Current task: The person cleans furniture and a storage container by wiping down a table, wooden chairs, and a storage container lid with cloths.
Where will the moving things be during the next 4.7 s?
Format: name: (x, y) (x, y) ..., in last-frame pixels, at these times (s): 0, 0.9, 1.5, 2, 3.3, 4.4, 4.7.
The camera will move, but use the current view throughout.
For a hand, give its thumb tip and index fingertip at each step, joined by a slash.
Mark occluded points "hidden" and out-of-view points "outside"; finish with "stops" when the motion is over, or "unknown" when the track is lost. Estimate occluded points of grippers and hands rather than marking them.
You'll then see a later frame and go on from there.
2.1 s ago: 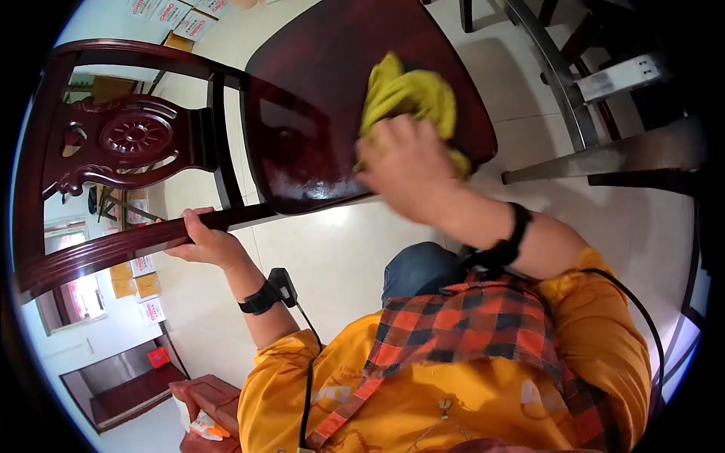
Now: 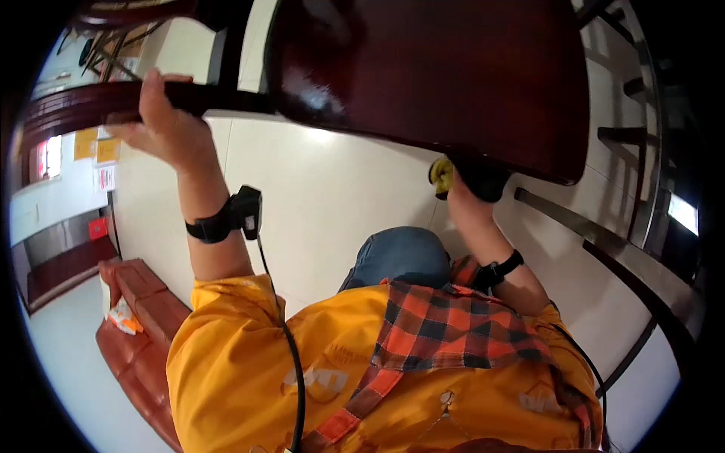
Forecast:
yellow and black cloth: (455, 177) (440, 150) (312, 123) (311, 138) (123, 120) (93, 114) hidden
dark red carved wooden chair: (306, 62) (266, 84) (252, 63) (243, 49) outside hidden hidden
left hand: (165, 63)/(141, 64) (166, 62)/(132, 71) (185, 51)/(142, 68) (185, 52)/(144, 61) (168, 93)/(180, 61) unknown
right hand: (457, 159)/(453, 144) (454, 151)/(448, 127) (330, 127)/(325, 98) (320, 137)/(321, 105) (141, 103)/(120, 35) unknown

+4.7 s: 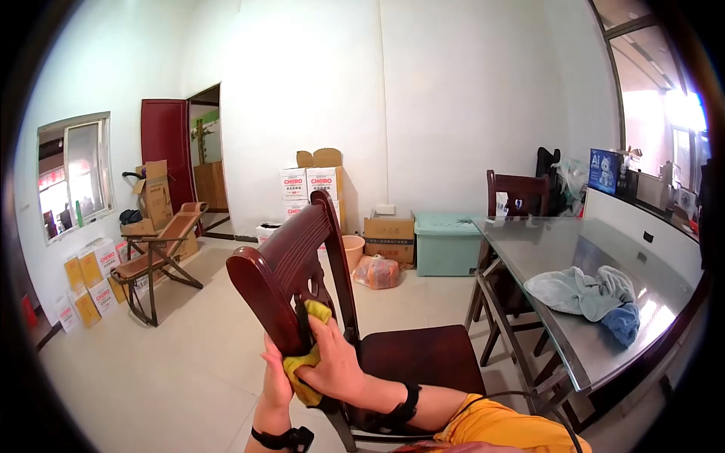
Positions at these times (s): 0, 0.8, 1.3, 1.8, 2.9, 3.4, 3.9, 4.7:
yellow and black cloth: (306, 365) (244, 248) (248, 251) (268, 223) (282, 185) (350, 275) (320, 188) (290, 271)
dark red carved wooden chair: (357, 345) (336, 344) (334, 342) (334, 336) (312, 368) (310, 372) (314, 358) (332, 350)
left hand: (257, 352)/(278, 313) (320, 347)/(288, 321) (320, 346)/(289, 318) (320, 347)/(280, 322) (304, 406)/(262, 385) (310, 392)/(266, 373) (315, 371)/(272, 347) (318, 353)/(283, 329)
right hand: (299, 357)/(311, 308) (270, 216)/(274, 220) (270, 239)/(259, 239) (273, 218)/(283, 216) (294, 158)/(301, 153) (353, 302)/(357, 288) (318, 187)/(328, 177) (293, 279)/(287, 259)

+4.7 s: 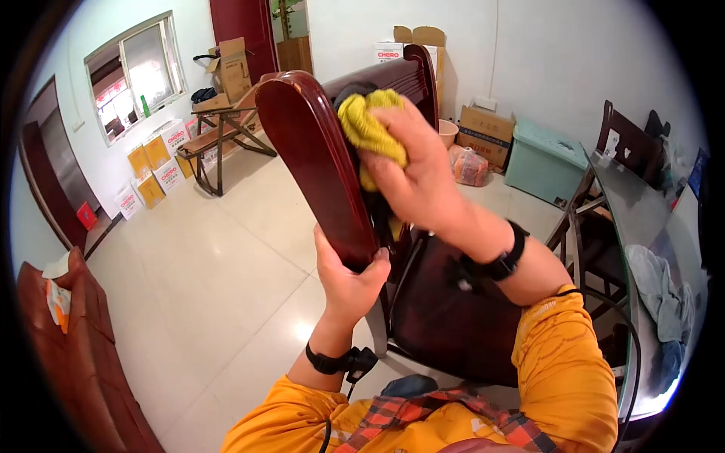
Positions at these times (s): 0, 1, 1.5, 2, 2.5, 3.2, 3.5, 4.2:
yellow and black cloth: (369, 127) (357, 311) (345, 257) (412, 316) (428, 63) (431, 227) (454, 114) (419, 241)
dark red carved wooden chair: (402, 249) (324, 256) (378, 295) (366, 290) (400, 277) (386, 270) (386, 290) (373, 333)
left hand: (383, 248)/(346, 208) (401, 346)/(328, 285) (354, 275)/(335, 248) (419, 336)/(401, 295) (428, 69)/(413, 58) (482, 301)/(443, 208) (438, 154)/(423, 112) (443, 272)/(428, 230)
right hand: (372, 139)/(368, 108) (393, 394)/(343, 286) (341, 259)/(357, 226) (439, 401)/(443, 349) (450, 391)/(451, 353) (452, 379)/(450, 336) (441, 384)/(445, 341) (424, 379)/(438, 333)

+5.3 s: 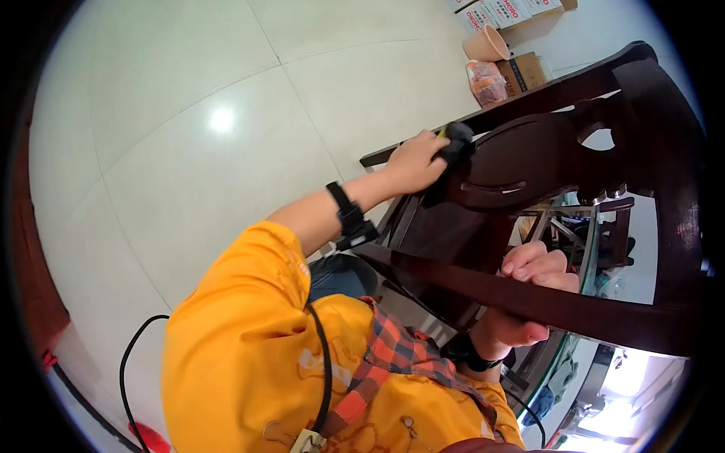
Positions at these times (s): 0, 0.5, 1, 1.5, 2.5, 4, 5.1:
yellow and black cloth: (453, 145) (454, 111) (461, 136) (491, 79) (608, 60) (419, 160) (424, 179)
dark red carved wooden chair: (498, 204) (490, 196) (490, 192) (497, 181) (503, 194) (487, 223) (481, 227)
left hand: (433, 167)/(439, 154) (456, 138)/(465, 141) (436, 146)/(463, 144) (517, 97)/(544, 89) (619, 76)/(626, 67) (431, 162)/(432, 151) (453, 190)/(456, 185)
right hand: (534, 349)/(537, 280) (538, 351)/(535, 280) (530, 348)/(533, 280) (531, 344)/(533, 281) (536, 345)/(540, 284) (580, 330)/(580, 333) (588, 342)/(586, 342)

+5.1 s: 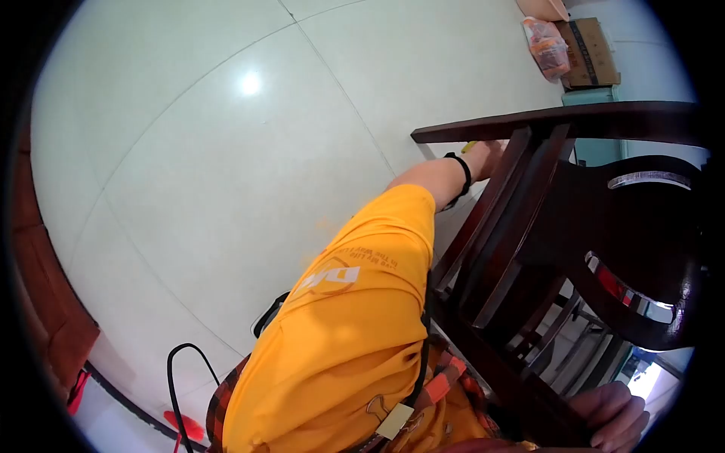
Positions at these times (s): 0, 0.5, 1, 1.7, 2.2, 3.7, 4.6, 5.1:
yellow and black cloth: (470, 147) (498, 152) (414, 155) (461, 156) (477, 146) (476, 231) (428, 268) (459, 275)
dark red carved wooden chair: (544, 243) (547, 240) (546, 236) (546, 237) (533, 255) (573, 298) (599, 383) (572, 271)
left hand: (506, 164)/(510, 158) (479, 170)/(486, 170) (431, 149)/(440, 140) (433, 142)/(446, 143) (486, 133)/(482, 118) (453, 270)/(474, 266) (440, 261)/(464, 259) (508, 250)/(512, 220)

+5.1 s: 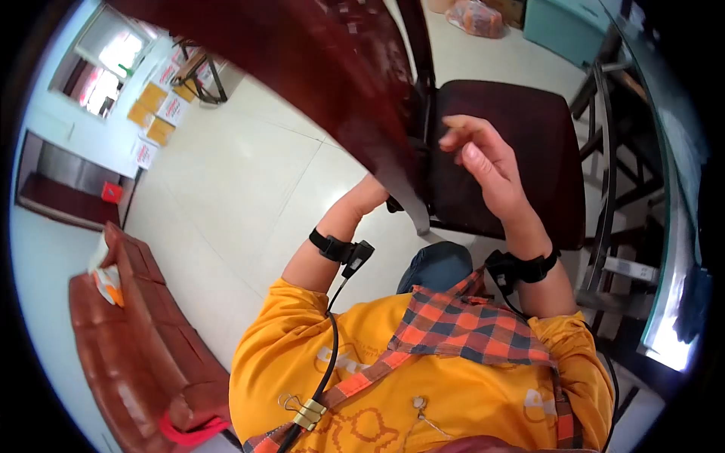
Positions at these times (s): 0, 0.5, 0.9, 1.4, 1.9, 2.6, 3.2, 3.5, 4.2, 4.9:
yellow and black cloth: (395, 204) (367, 215) (426, 205) (392, 149) (404, 79) (402, 101) (404, 66) (424, 164) (491, 251) (476, 277)
dark red carved wooden chair: (436, 130) (436, 130) (436, 130) (449, 118) (446, 125) (472, 99) (494, 107) (482, 119) (437, 125) (430, 112)
left hand: (407, 166)/(411, 149) (364, 212)/(368, 211) (414, 242)/(422, 207) (205, 20)/(122, 14) (206, 39)/(126, 3) (228, 21)/(219, 5) (231, 18)/(219, 9) (216, 10)/(202, 3) (200, 7)/(180, 4) (135, 67)/(109, 75)
right hand: (470, 142)/(459, 127) (465, 194)/(466, 194) (428, 215)/(426, 194) (378, 166)/(383, 154) (371, 60)/(374, 33) (380, 112)/(381, 67) (406, 71)/(403, 53) (434, 172)/(423, 156) (508, 240)/(501, 229) (488, 275)/(486, 262)

